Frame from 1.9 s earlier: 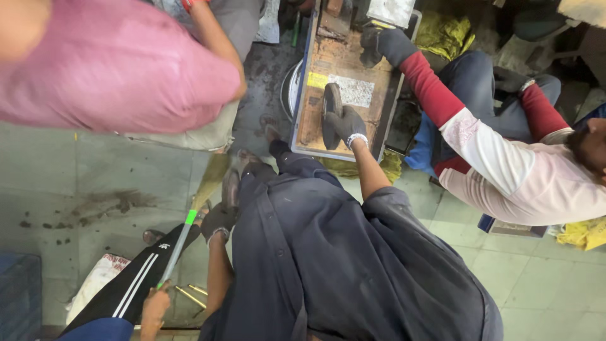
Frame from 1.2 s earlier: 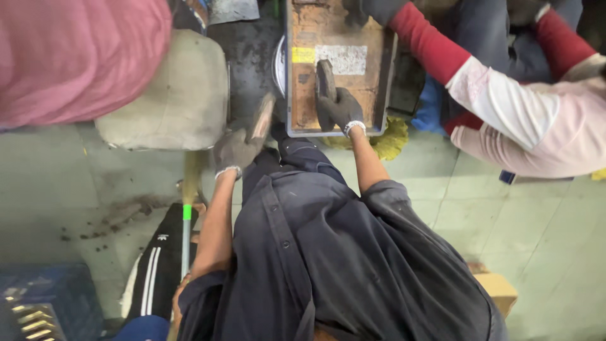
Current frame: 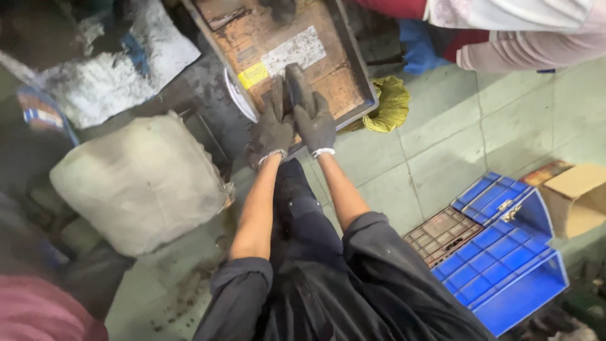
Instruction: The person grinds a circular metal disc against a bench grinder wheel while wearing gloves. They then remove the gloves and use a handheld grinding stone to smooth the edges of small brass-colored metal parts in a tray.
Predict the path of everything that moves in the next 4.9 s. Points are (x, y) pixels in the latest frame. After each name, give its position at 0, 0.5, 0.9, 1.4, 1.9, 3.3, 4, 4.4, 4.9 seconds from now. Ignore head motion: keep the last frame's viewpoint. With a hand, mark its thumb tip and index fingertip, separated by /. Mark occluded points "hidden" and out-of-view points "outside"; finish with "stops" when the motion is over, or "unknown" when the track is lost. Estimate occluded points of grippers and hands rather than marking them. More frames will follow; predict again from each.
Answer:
large dark blue-faced polishing wheel: (297, 88) (304, 77) (309, 71) (317, 66) (318, 64) (318, 54) (317, 43) (305, 68) (311, 65)
small pink-faced polishing wheel: (277, 97) (283, 82) (291, 75) (293, 71) (295, 70) (296, 61) (298, 48) (300, 66) (302, 90)
left hand: (291, 118)/(275, 107) (293, 92)/(281, 87) (300, 87)/(288, 79) (299, 81)/(291, 69) (297, 81)/(290, 67) (307, 69)/(297, 68) (307, 47)/(297, 56) (297, 35)/(288, 32) (316, 54)/(304, 42)
right hand: (298, 108)/(317, 94) (300, 95)/(316, 84) (307, 86)/(321, 78) (313, 78)/(324, 76) (316, 76)/(331, 73) (316, 65)/(326, 63) (324, 44)/(324, 46) (316, 59)/(308, 63) (317, 73)/(319, 56)

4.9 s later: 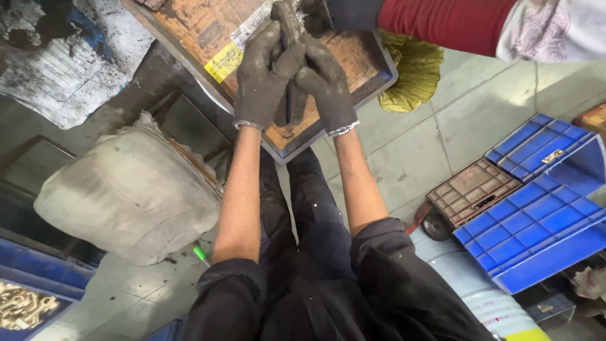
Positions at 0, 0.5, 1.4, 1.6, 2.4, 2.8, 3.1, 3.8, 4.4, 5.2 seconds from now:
large dark blue-faced polishing wheel: (293, 62) (302, 64) (299, 67) (292, 66) (288, 70) (291, 71) (296, 69) (304, 76) (301, 63) (269, 65)
small pink-faced polishing wheel: (281, 109) (286, 105) hidden hidden (271, 118) (270, 119) (271, 125) (229, 94) (229, 94) (222, 99)
left hand: (296, 50)/(277, 27) (304, 43)/(286, 22) (291, 48)/(280, 27) (288, 51)/(277, 33) (273, 77)/(267, 53) (271, 76)/(271, 54) (276, 85)/(271, 58) (278, 103)/(276, 92) (293, 102)/(287, 91) (203, 121)/(206, 108)
right hand: (302, 74)/(303, 42) (312, 66)/(312, 40) (314, 65)/(308, 49) (307, 70)/(302, 64) (297, 87)/(293, 84) (300, 89)/(292, 80) (307, 93)/(300, 82) (323, 99)/(316, 91) (306, 95)/(306, 81) (252, 114)/(261, 93)

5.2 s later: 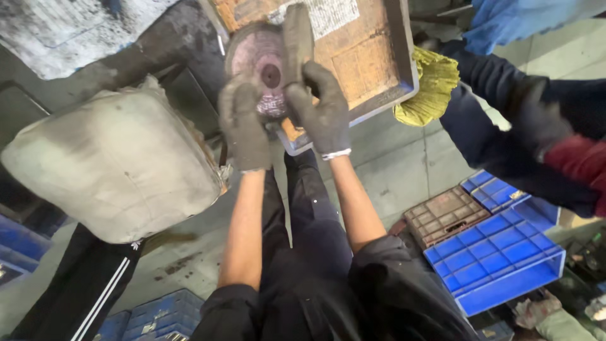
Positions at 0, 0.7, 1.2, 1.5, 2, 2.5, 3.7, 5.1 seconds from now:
large dark blue-faced polishing wheel: (298, 52) (289, 77) (278, 74) stops
left hand: (245, 89)/(246, 76) (180, 168)/(175, 141) (72, 240)/(100, 213) (74, 204)/(106, 184) (94, 186)/(98, 181) outside (37, 254)/(57, 243) outside
right hand: (295, 91)/(306, 72) (263, 157)/(247, 145) (94, 285)/(91, 254) (102, 311)/(89, 287) (155, 333)/(128, 326) outside (132, 315)/(102, 307) (152, 272)/(109, 238)

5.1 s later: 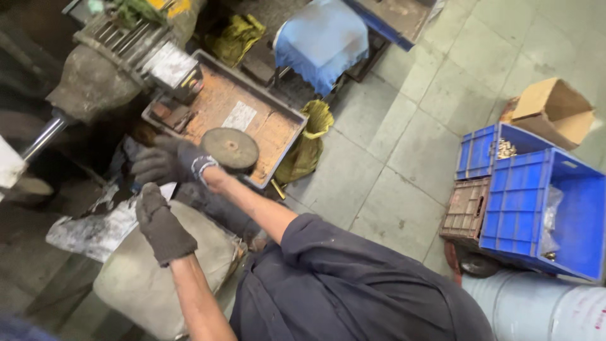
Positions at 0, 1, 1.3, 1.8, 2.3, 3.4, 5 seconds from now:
left hand: (159, 192)/(162, 184) (209, 225)/(204, 212) (175, 222)/(164, 224) (215, 217)/(209, 221) (179, 212)/(166, 211) (161, 258)/(171, 239) (240, 237)/(244, 248)
right hand: (166, 166)/(148, 160) (183, 178)/(172, 195) (170, 200)/(164, 215) (199, 202)/(200, 217) (175, 169)/(173, 188) (159, 246)/(141, 243) (246, 175)/(248, 163)

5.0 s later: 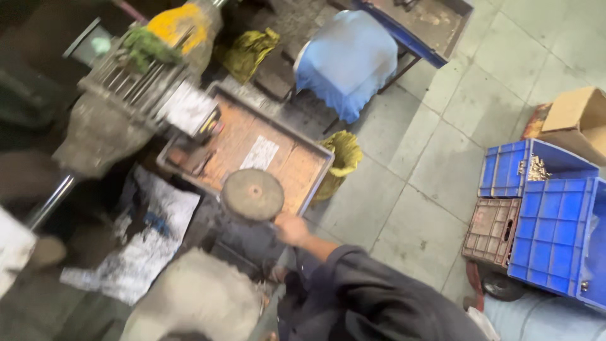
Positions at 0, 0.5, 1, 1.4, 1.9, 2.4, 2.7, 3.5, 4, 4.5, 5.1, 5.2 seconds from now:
large dark blue-faced polishing wheel: (253, 194) (254, 192) (265, 184) (250, 165) (259, 175) (347, 212) (422, 224) (582, 178) outside outside outside outside
right hand: (276, 231)/(277, 217) (242, 225)/(241, 199) (263, 211)/(258, 191) (263, 168)/(262, 155) (268, 190)/(264, 172) (399, 205)/(388, 187) (463, 199)/(442, 192) (577, 154)/(563, 148) outside outside outside outside

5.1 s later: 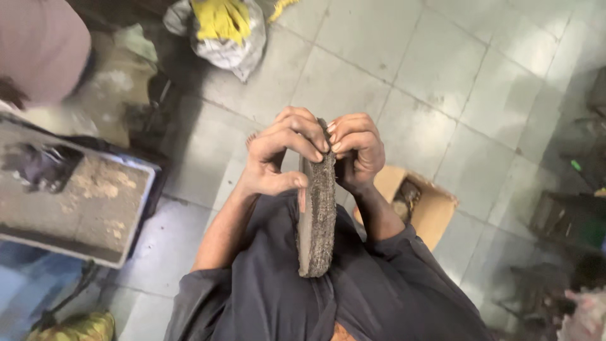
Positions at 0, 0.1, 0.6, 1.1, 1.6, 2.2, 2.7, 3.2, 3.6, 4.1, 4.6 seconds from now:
large dark blue-faced polishing wheel: (317, 201) (308, 157) outside outside outside outside outside outside outside outside outside
left hand: (309, 188)/(316, 159) (297, 121)/(302, 100) outside outside outside outside outside outside outside outside outside
right hand: (334, 141)/(341, 145) (326, 84)/(329, 92) outside outside outside outside outside outside outside outside outside

